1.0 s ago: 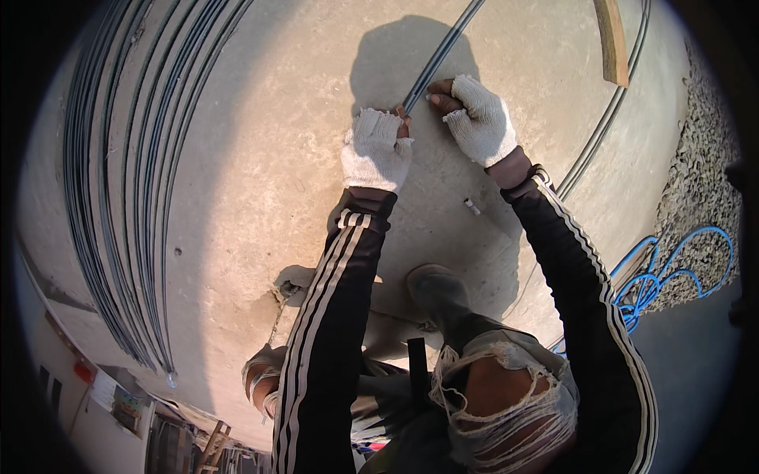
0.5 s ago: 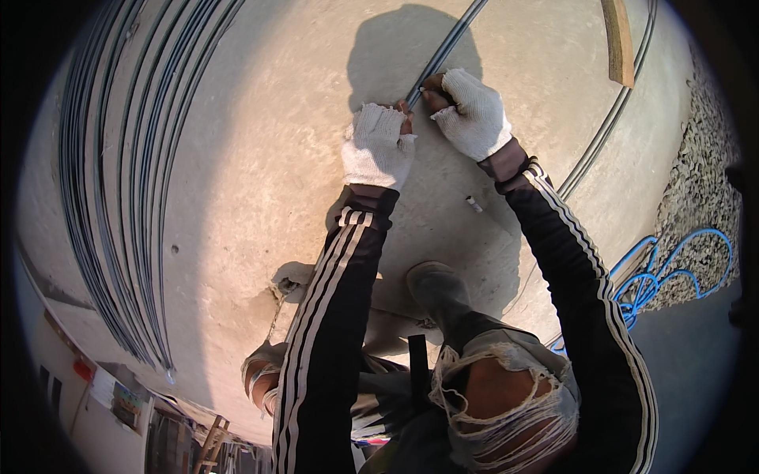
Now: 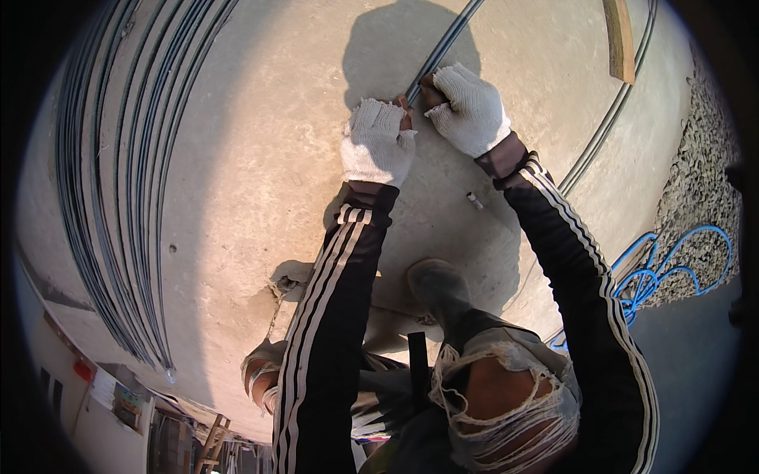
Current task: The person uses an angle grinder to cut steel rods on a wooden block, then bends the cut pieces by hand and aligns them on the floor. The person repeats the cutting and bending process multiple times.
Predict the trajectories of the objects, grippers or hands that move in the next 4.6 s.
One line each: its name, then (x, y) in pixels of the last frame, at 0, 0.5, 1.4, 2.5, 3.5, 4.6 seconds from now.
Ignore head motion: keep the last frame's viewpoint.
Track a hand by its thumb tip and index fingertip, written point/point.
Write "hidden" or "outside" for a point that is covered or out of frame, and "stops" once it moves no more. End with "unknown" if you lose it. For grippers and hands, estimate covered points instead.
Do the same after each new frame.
right hand: (430, 92)/(429, 81) (433, 97)/(430, 87) (434, 94)/(430, 83) (437, 95)/(420, 75) (438, 89)/(418, 69) (445, 94)/(427, 77)

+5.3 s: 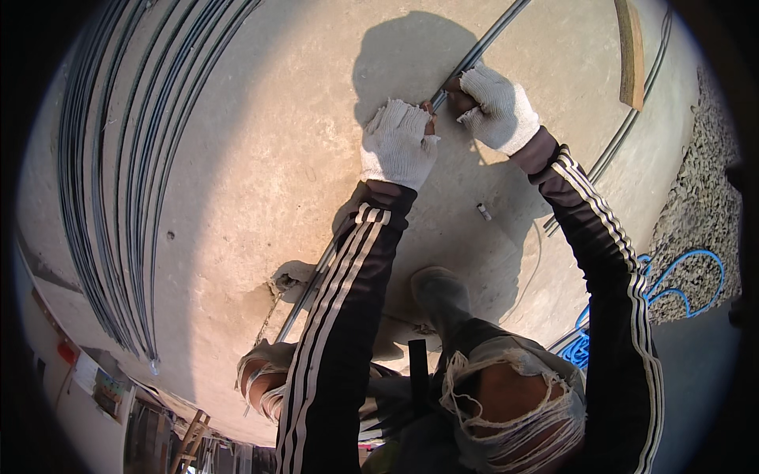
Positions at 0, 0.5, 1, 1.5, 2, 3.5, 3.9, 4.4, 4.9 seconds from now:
pair of long steel rods: (442, 95) (444, 96) (447, 99) (392, 165) (353, 219) (324, 264) (299, 301) (292, 343) (292, 343)
short cut steel rod: hidden hidden hidden hidden hidden (348, 236) (316, 290) (366, 291) (210, 250)
left hand: (433, 118)/(425, 119) (430, 118)/(426, 108) (424, 114)/(414, 101) (358, 208)/(356, 197) (335, 259)/(331, 253) (335, 250)/(322, 238) (345, 245)/(329, 234) (372, 324)/(352, 298) outside/(291, 465)
right hand: (466, 103)/(455, 87) (482, 132)/(476, 117) (473, 175)/(468, 168) (478, 169)/(473, 159) (435, 187)/(428, 185) (386, 204)/(378, 200) (404, 206)/(398, 204) (419, 238)/(420, 236) (249, 201)/(252, 190)

